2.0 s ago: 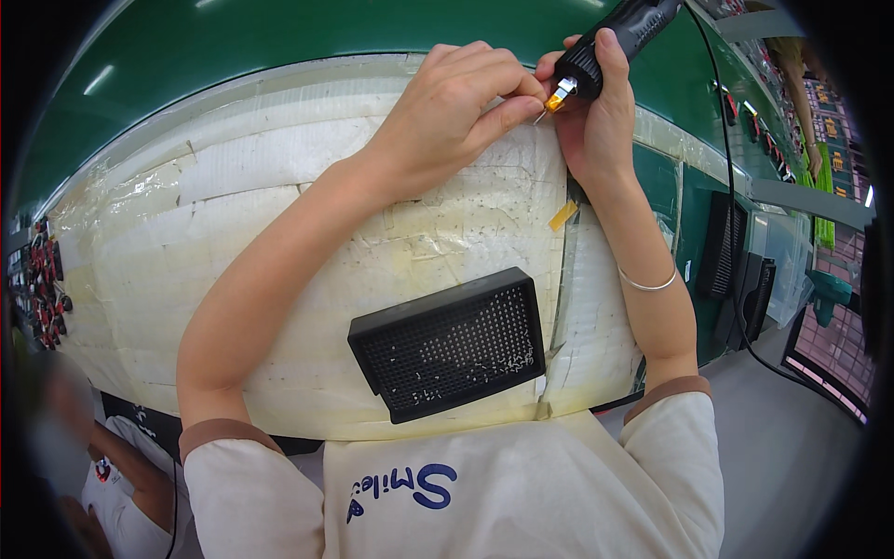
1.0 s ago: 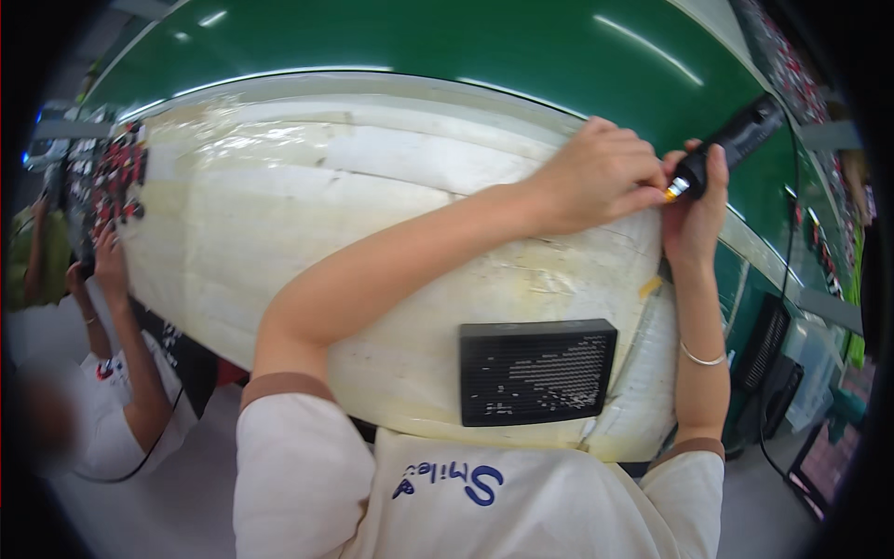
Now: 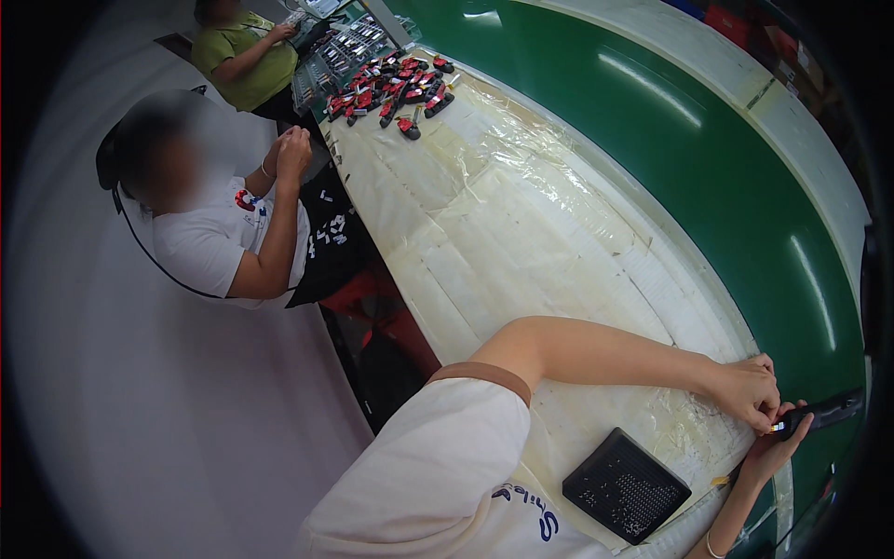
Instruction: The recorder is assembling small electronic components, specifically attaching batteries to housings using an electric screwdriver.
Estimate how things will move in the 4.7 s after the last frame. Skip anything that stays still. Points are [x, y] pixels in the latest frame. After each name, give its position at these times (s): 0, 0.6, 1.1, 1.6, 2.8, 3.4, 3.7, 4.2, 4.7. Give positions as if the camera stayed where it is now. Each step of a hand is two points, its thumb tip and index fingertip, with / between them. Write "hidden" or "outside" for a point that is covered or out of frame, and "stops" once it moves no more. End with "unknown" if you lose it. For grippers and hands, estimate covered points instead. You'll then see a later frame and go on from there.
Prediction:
left hand: [758, 438]/[753, 431] [763, 419]/[756, 412] [757, 425]/[751, 417] [757, 424]/[756, 418] [738, 425]/[738, 418] [741, 423]/[739, 416] [737, 427]/[737, 421] [735, 410]/[735, 400] [734, 419]/[734, 407]

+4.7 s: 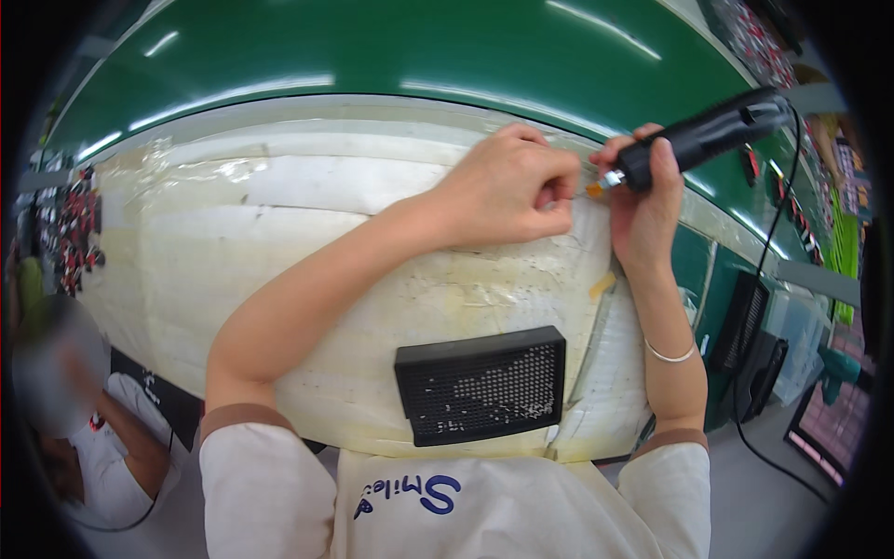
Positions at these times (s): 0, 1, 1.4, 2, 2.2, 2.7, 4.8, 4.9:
black electric screwdriver: [698, 137] [704, 136] [713, 133] [710, 139] [716, 145] [693, 124] hidden hidden
red circuit board housing with battery: hidden hidden hidden hidden hidden [782, 176] [753, 177] [761, 191]
left hand: [562, 212]/[548, 201] [590, 202]/[580, 196] [590, 202]/[583, 195] [583, 207]/[576, 200] [578, 207]/[570, 200] [534, 200]/[526, 193] [749, 183]/[748, 163] [756, 195]/[756, 175]
right hand: [663, 144]/[642, 134] [670, 136]/[648, 125] [670, 134]/[649, 123] [666, 140]/[644, 129] [665, 143]/[644, 131] [621, 138]/[608, 138] unknown

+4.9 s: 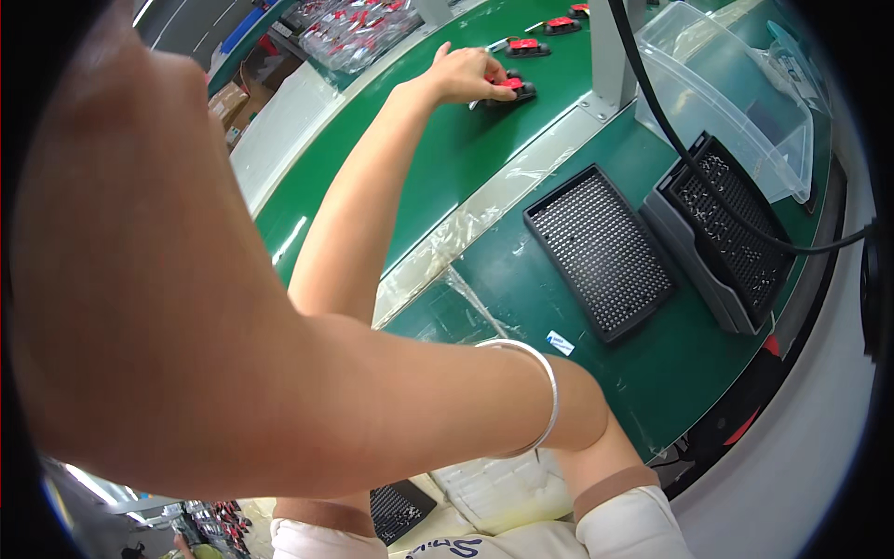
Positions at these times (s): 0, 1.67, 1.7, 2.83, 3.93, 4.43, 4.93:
black electric screwdriver: hidden [276, 508] [276, 513] [279, 481] [280, 493] [283, 499] [287, 489]
red circuit board housing with battery: [562, 25] [402, 403] [403, 403] [414, 418] stops
red circuit board housing with battery: [527, 48] [354, 408] [353, 409] [332, 436] stops
red circuit board housing with battery: [513, 89] [311, 418] stops
left hand: [509, 105]/[495, 90] [368, 444]/[350, 434] [367, 444]/[351, 437] [370, 454]/[354, 454] [368, 459]/[359, 462] [372, 465]/[361, 464] [371, 460]/[354, 459]
right hand: [192, 168]/[279, 55] outside/[208, 476] outside/[211, 488] [293, 555]/[238, 466] outside/[233, 493] outside/[236, 499] outside/[235, 487]

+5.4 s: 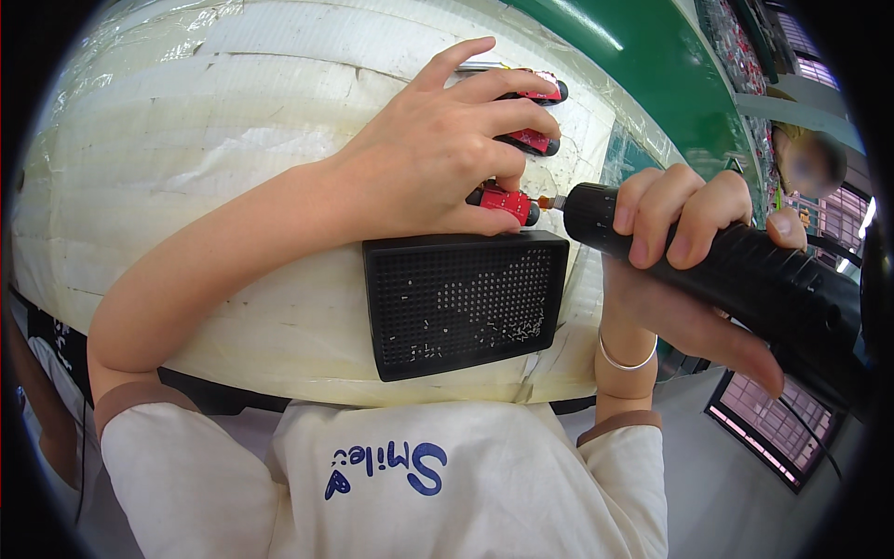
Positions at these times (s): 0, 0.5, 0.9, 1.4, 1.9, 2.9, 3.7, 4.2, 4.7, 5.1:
black electric screwdriver: [726, 266] [714, 338] [712, 347] [716, 308] [721, 337] [700, 370] [720, 290] [708, 369] [702, 368] [697, 368]
red circuit board housing with battery: [504, 205] [509, 201] [514, 212] [519, 210] [527, 211] hidden [373, 151] stops
red circuit board housing with battery: [531, 140] [531, 140] [531, 140] [531, 140] [531, 140] [531, 140] [527, 201] [537, 201] stops
left hand: [511, 210]/[483, 188] [487, 199]/[482, 173] [487, 213]/[480, 188] [497, 215]/[480, 189] [515, 210]/[499, 190] [508, 127]/[539, 82] [507, 200]/[502, 183] [497, 192]/[510, 165] [506, 258]/[511, 242] [432, 268]/[437, 254]
right hand: [755, 429]/[804, 233] [724, 480]/[770, 308] [704, 487]/[755, 324] [722, 481]/[799, 281] [716, 508]/[810, 312] [696, 521]/[768, 357] [722, 496]/[795, 235] [708, 517]/[769, 345] [709, 517]/[770, 360] [696, 507]/[755, 355]

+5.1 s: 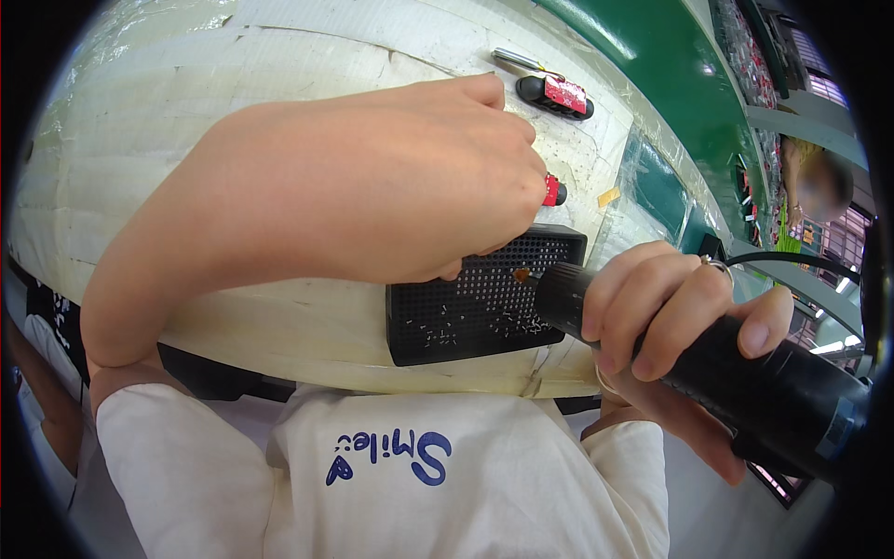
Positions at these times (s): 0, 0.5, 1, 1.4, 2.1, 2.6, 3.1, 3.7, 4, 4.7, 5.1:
black electric screwdriver: [705, 356] [695, 361] [718, 375] [747, 290] [751, 253] [700, 374] [700, 409] [724, 401] [722, 393] [728, 333] [729, 350]
red circuit board housing with battery: [552, 190] [527, 199] [534, 200] [541, 201] [543, 202] [336, 136] stops
red circuit board housing with battery: [557, 95] [557, 95] [557, 95] [557, 95] [557, 95] [582, 122] [554, 232] [558, 243] [552, 243] [523, 197] [523, 197]
left hand: [440, 249]/[446, 235] [483, 197]/[508, 178] [512, 273]/[509, 254] [500, 206]/[504, 186] [514, 199]/[516, 182] [548, 154]/[575, 126] [525, 242]/[549, 226] [529, 251]/[558, 235] [514, 246]/[543, 229] [520, 223]/[526, 206] [533, 239]/[523, 220]
right hand: [700, 504]/[765, 341] [686, 518]/[755, 318] [702, 526]/[797, 376] [747, 482]/[830, 288] [762, 437]/[811, 220] [699, 506]/[757, 364] [678, 523]/[745, 408] [706, 537]/[792, 425] [703, 538]/[796, 390] [705, 525]/[814, 361] [706, 523]/[807, 371]

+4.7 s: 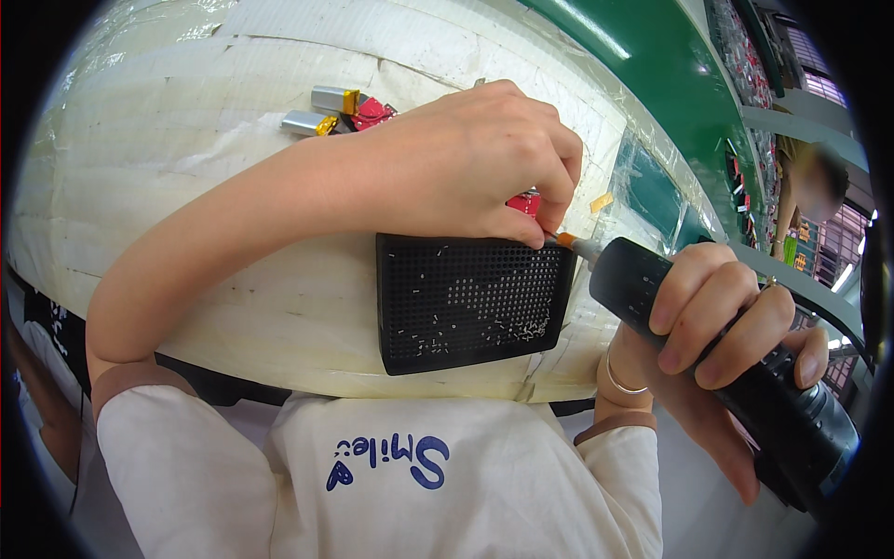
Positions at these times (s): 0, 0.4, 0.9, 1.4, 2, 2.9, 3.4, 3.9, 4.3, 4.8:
black electric screwdriver: [726, 349] [726, 366] [731, 326] [718, 323] [761, 220] [781, 171] hidden hidden hidden hidden
red circuit board housing with battery: [370, 113] [370, 113] [370, 113] [370, 113] [370, 113] [150, 61] [133, 84] stops
red circuit board housing with battery: [339, 129] [339, 129] [339, 129] [339, 129] [339, 129] [132, 114] [136, 129] stops
red circuit board housing with battery: [524, 204] [524, 204] [536, 224] [539, 232] [412, 132] [171, 25] [167, 35] stops
bunch of red circuit board housings: hidden hidden hidden hidden hidden hidden [849, 343] [777, 246] [767, 274] [788, 288]
left hand: [525, 237]/[531, 220] [538, 252]/[528, 234] [512, 234]/[519, 209] [517, 242]/[523, 218] [393, 92]/[452, 54] [182, 69]/[218, 10] [701, 132]/[709, 122] [709, 167]/[720, 158] [710, 200]/[716, 191] [710, 196]/[718, 185]
right hand: [703, 526]/[805, 382] [704, 524]/[799, 390] [724, 477]/[813, 319] [718, 460]/[787, 321] [782, 283]/[751, 128] [794, 230]/[738, 99] unknown

